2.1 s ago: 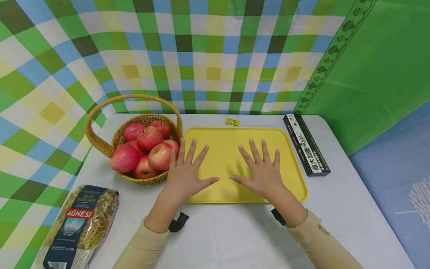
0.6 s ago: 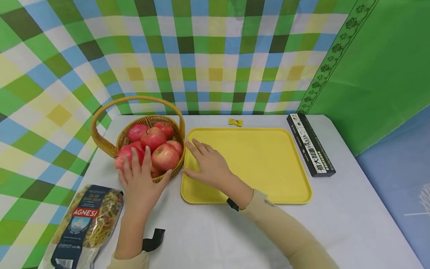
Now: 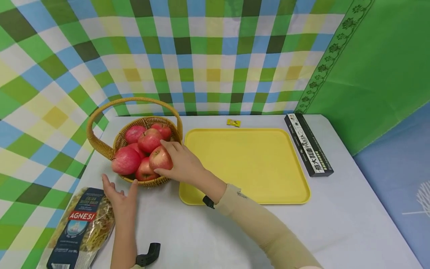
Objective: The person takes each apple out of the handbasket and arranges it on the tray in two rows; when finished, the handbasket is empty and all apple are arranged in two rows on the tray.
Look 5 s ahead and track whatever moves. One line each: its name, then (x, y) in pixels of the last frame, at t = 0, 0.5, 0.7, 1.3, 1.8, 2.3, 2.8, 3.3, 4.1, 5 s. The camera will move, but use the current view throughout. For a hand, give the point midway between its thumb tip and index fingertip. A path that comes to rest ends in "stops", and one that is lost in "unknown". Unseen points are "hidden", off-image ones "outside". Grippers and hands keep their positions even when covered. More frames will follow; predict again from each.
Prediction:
red-yellow apple: (162, 158) (162, 157) (162, 157) (172, 150) (200, 139) (207, 140) stops
left hand: (121, 177) (130, 176) stops
right hand: (161, 156) (162, 157) (163, 157) (174, 149) (202, 139) (209, 140) (209, 140) (209, 134) (180, 140) (155, 141)

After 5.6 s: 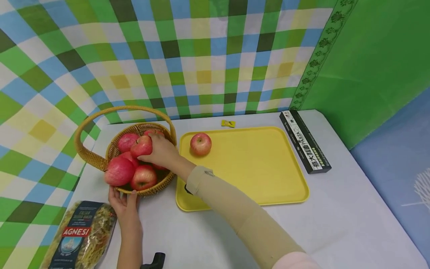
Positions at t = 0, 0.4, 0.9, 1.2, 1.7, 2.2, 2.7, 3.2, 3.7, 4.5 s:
red apple: (142, 147) (143, 147) (147, 147) (157, 146) (206, 137) (230, 142) (226, 144) stops
right hand: (145, 146) (145, 146) (149, 146) (163, 145) (212, 137) (235, 141) (232, 142) (233, 145) (233, 145) (203, 147)

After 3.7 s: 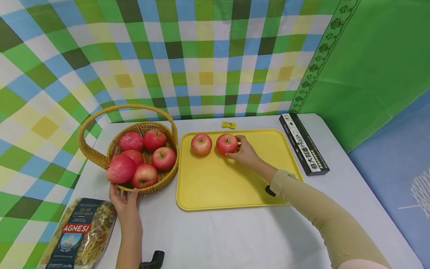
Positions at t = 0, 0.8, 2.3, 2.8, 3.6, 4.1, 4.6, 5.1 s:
red apple: (164, 158) (164, 158) (159, 158) (158, 159) (160, 155) (195, 146) (246, 129) (253, 140)
right hand: (233, 146) (204, 147) (159, 156) (161, 158) (161, 154) (195, 146) (246, 129) (255, 139)

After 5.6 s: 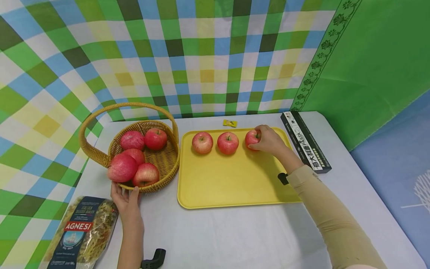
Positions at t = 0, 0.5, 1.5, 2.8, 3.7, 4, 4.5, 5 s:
pinkish-red apple: (122, 168) (122, 168) (122, 168) (122, 167) (123, 167) (130, 165) (148, 154) (214, 132)
right hand: (256, 137) (255, 138) (219, 137) (123, 167) (125, 166) (132, 163) (153, 152) (220, 131)

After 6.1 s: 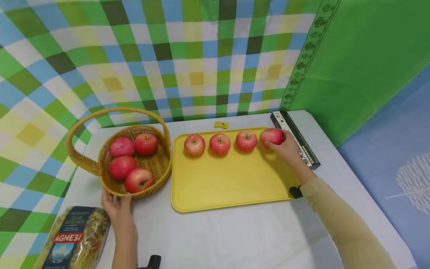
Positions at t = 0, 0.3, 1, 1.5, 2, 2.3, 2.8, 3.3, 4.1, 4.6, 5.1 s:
right hand: (277, 136) (275, 137) (275, 140) (279, 129) (253, 127) (225, 132) (171, 150) (135, 171) (132, 178) (133, 179) (132, 175)

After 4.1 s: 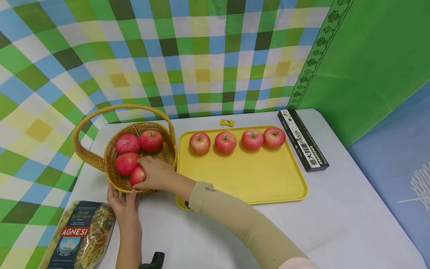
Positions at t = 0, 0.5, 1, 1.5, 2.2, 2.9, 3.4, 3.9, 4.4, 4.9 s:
red apple: (140, 176) (139, 177) (139, 173) (152, 160) (201, 169) (201, 173) (198, 171) (190, 171) stops
right hand: (137, 175) (138, 177) (138, 173) (151, 157) (201, 166) (201, 171) (198, 168) (198, 167) (198, 165) (187, 158)

